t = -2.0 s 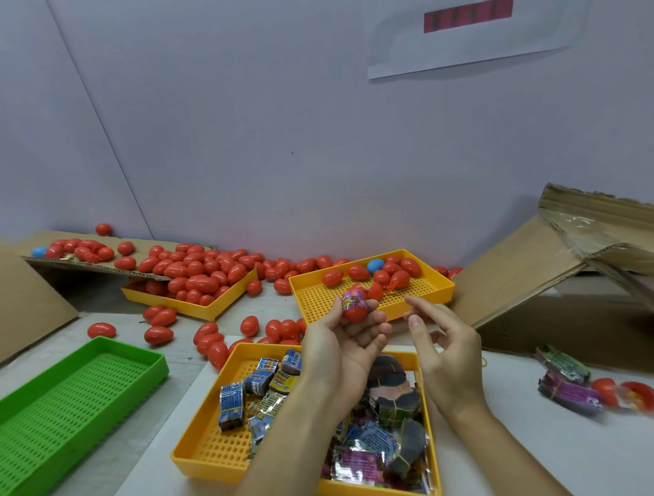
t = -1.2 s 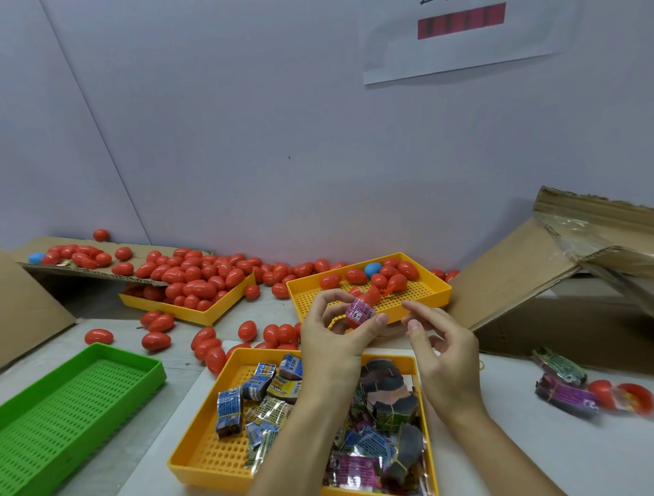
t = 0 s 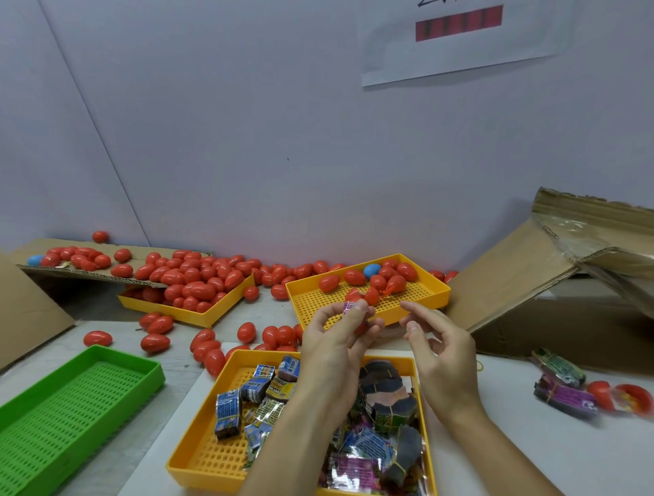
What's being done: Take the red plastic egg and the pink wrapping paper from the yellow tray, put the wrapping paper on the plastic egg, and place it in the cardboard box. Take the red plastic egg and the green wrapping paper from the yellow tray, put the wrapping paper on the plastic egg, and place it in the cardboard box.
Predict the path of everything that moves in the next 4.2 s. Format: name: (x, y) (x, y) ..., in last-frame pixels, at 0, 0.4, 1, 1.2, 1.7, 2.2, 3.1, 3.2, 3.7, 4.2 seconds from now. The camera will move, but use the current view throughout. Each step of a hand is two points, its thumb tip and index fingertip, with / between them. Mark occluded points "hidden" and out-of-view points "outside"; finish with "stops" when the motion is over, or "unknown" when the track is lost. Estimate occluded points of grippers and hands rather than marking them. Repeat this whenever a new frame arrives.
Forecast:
red plastic egg in pink wrapper: (353, 306) (365, 313) (557, 213) outside hidden hidden hidden hidden hidden hidden
red plastic egg: (396, 284) (396, 284) (396, 284) (396, 284) (396, 284) (383, 294) (348, 317) (344, 320) (352, 321) (319, 317)
left hand: (366, 302)/(354, 301) (366, 306)/(363, 303) (589, 218)/(546, 215) (609, 202)/(560, 208) (369, 287)/(366, 298) (397, 276)/(396, 268) (343, 291)/(350, 312) (344, 302)/(350, 309) (351, 295)/(357, 308) (309, 290)/(330, 305)
right hand: (408, 317)/(401, 301) (418, 321)/(405, 310) (427, 323)/(419, 305) (439, 320)/(434, 311) (418, 324)/(403, 317) (421, 323)/(404, 314) (421, 324)/(403, 317) (421, 323)/(403, 317) (420, 323)/(403, 317) (405, 328)/(391, 327)

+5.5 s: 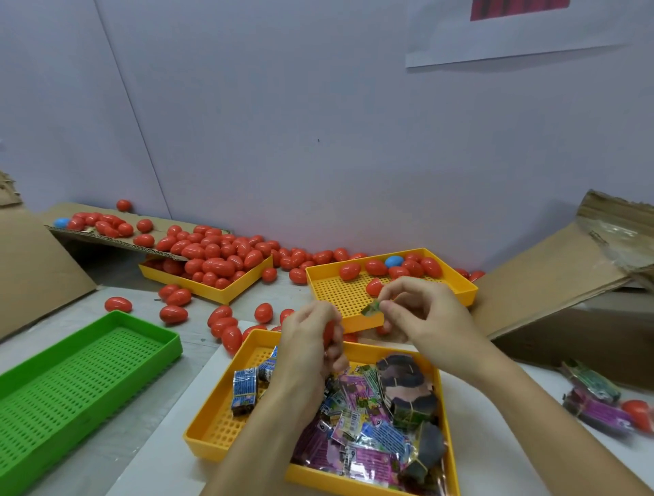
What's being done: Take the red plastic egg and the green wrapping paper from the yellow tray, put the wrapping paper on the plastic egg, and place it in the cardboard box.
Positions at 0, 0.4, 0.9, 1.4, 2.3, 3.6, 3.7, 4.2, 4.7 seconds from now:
red plastic egg: (329, 332) (330, 326) (326, 325) (330, 326) (333, 326) (366, 320) stops
green wrapper sleeve: (372, 307) (370, 325) (369, 319) (376, 318) (370, 309) (382, 305) stops
left hand: (339, 311)/(342, 322) (371, 320)/(359, 334) (374, 318)/(363, 332) (381, 323)/(370, 332) (370, 319)/(366, 331) (379, 320)/(372, 304) (381, 321)/(371, 304) (381, 323)/(368, 305) (380, 323)/(365, 302)
right hand: (379, 302)/(376, 307) (377, 313)/(370, 315) (379, 305)/(376, 309) (378, 303)/(373, 315) (378, 301)/(372, 308) (388, 298)/(384, 299) (388, 299)/(384, 299) (389, 300)/(383, 300) (386, 313)/(380, 284)

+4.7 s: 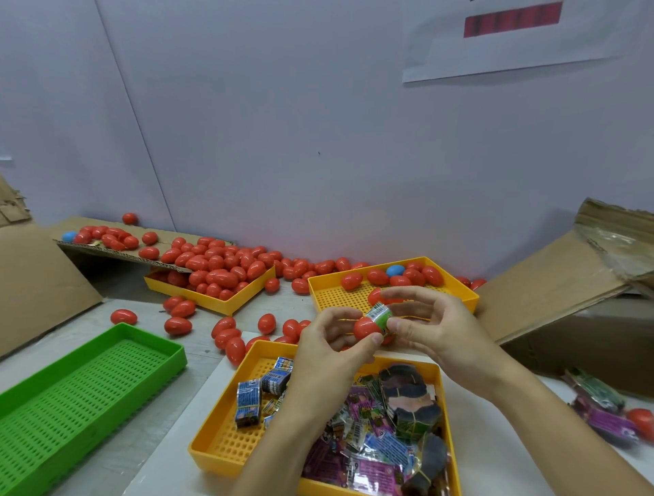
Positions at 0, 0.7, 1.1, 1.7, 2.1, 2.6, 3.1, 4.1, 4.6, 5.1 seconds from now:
red plastic egg: (368, 328) (374, 337) (374, 337) (376, 340) (377, 341) (360, 323) (362, 316) (356, 320) stops
green wrapper sleeve: (380, 316) (391, 336) (391, 337) (393, 340) (393, 342) (368, 313) (365, 307) (355, 308) (358, 309) (357, 314)
left hand: (381, 334)/(367, 312) (390, 345)/(379, 324) (392, 344)/(380, 325) (394, 349)/(383, 329) (395, 350)/(383, 329) (377, 327)/(362, 314) (363, 312)/(364, 309) (357, 301)/(386, 323) (357, 302)/(379, 332) (348, 298)/(379, 339)
right hand: (387, 323)/(381, 294) (385, 323)/(376, 322) (383, 322)/(372, 320) (385, 320)/(376, 320) (382, 323)/(374, 323) (374, 319)/(369, 293) (353, 331)/(356, 292) (350, 332)/(347, 296) stops

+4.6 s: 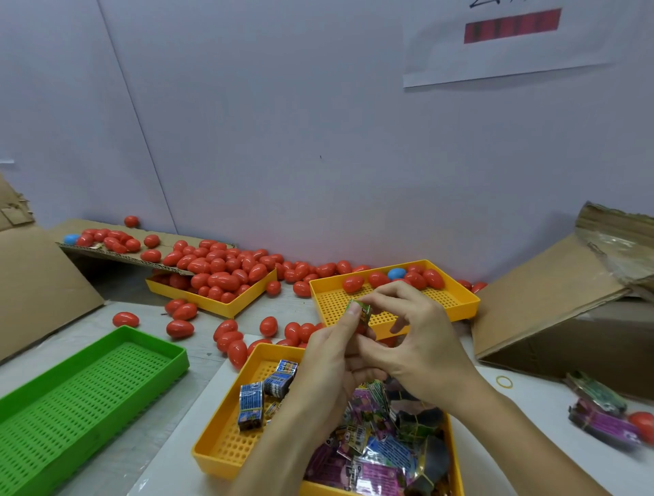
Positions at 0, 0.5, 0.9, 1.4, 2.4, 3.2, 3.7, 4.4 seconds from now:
left hand: (360, 305)/(382, 335) (350, 301)/(381, 342) (349, 305)/(380, 322) (353, 303)/(387, 318) (348, 303)/(375, 319) (343, 310)/(374, 333) (356, 310)/(375, 318) (366, 316)/(357, 305)

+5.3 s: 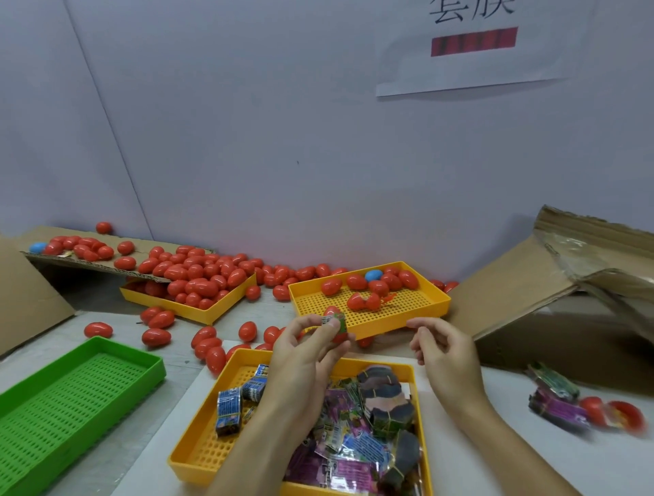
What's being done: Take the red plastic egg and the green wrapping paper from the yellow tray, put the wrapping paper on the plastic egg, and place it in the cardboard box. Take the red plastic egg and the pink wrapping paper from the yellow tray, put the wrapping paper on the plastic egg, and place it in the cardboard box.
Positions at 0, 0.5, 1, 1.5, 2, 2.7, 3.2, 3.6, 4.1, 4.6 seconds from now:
red plastic egg: (335, 327) (419, 299) hidden hidden hidden hidden hidden hidden hidden hidden
green wrapper sleeve: (336, 324) (421, 293) hidden hidden hidden hidden hidden hidden hidden hidden
red plastic egg: (331, 286) (331, 286) (331, 286) hidden hidden (341, 332) (351, 339) (350, 329) (324, 319) (288, 328)
left hand: (338, 321)/(329, 320) (422, 290)/(431, 295) unknown

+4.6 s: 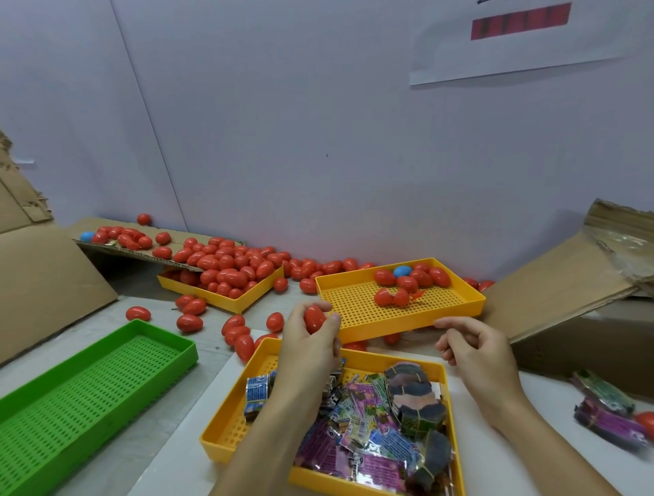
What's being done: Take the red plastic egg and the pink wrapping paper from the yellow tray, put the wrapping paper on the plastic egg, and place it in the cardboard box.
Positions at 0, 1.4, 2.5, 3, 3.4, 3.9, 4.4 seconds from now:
red plastic egg: (315, 319) (319, 315) (331, 321) (327, 318) (338, 332) (326, 334) (346, 333)
pink wrapper sleeve: hidden hidden hidden (349, 422) (392, 318) (414, 302) (393, 333)
small white paper scrap: hidden hidden hidden hidden hidden (365, 340) (366, 378)
left hand: (335, 310)/(334, 306) (329, 307)/(340, 311) (342, 314)/(350, 319) (338, 312)/(347, 319) (377, 317)/(372, 339) (363, 336)/(357, 345) (384, 316)/(384, 329)
right hand: (450, 330)/(434, 325) (344, 459)/(339, 418) (365, 383)/(355, 371) (342, 441)/(358, 424) (377, 328)/(377, 325) (403, 317)/(399, 307) (384, 337)/(378, 327)

